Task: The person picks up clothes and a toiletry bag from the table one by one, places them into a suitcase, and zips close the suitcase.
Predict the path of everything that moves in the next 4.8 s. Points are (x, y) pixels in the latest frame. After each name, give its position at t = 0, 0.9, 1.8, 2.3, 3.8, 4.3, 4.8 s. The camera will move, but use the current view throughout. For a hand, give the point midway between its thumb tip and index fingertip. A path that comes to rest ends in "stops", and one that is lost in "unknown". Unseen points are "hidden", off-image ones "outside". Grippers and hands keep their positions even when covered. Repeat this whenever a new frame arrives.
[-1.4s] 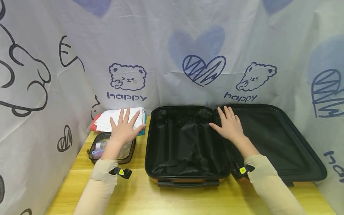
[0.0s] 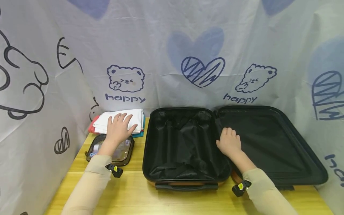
white folded garment: (119, 120) (119, 120) (119, 120) (119, 120) (122, 121) (124, 117) (128, 112)
left hand: (135, 120) (137, 116) (113, 115) (114, 115) (117, 116) (119, 110) (125, 106)

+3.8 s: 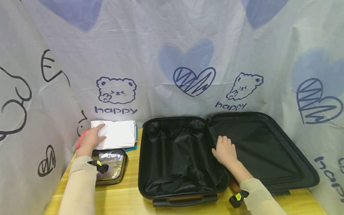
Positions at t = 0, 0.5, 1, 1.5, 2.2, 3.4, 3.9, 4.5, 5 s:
white folded garment: (113, 134) (116, 131) (120, 126) (124, 119) (134, 110) (158, 132) (163, 150) stops
left hand: (108, 129) (110, 123) (117, 119) (120, 114) (127, 106) (154, 123) (164, 136) stops

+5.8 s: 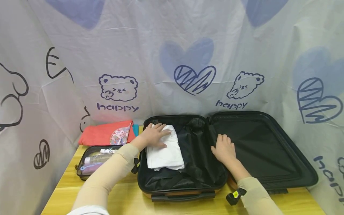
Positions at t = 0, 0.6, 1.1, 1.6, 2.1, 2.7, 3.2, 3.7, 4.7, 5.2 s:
left hand: (167, 137) (169, 144) unknown

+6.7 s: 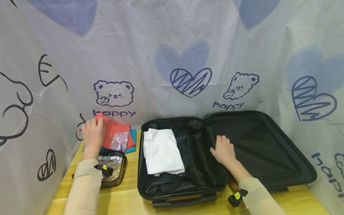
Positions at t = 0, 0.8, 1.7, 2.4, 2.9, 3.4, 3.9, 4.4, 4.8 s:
coral printed shirt: (113, 133) (118, 126) (129, 123) (157, 136) (167, 150) (166, 159) (164, 154) stops
left hand: (106, 121) (113, 111) (122, 107) (149, 118) (165, 133) (169, 140) (167, 134) (166, 130) (165, 131)

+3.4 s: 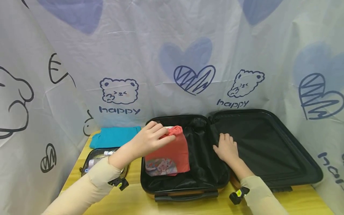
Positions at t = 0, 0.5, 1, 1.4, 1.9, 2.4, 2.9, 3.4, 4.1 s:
left hand: (171, 135) (169, 130) stops

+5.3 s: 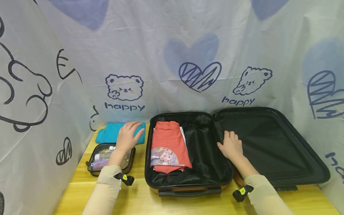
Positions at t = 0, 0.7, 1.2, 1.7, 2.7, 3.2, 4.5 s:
turquoise folded garment: (118, 133) (118, 133) (118, 133) (118, 133) (124, 132) (125, 132) (125, 122)
left hand: (143, 126) (122, 122) (115, 123) (116, 126) (115, 129) (114, 128) (118, 111)

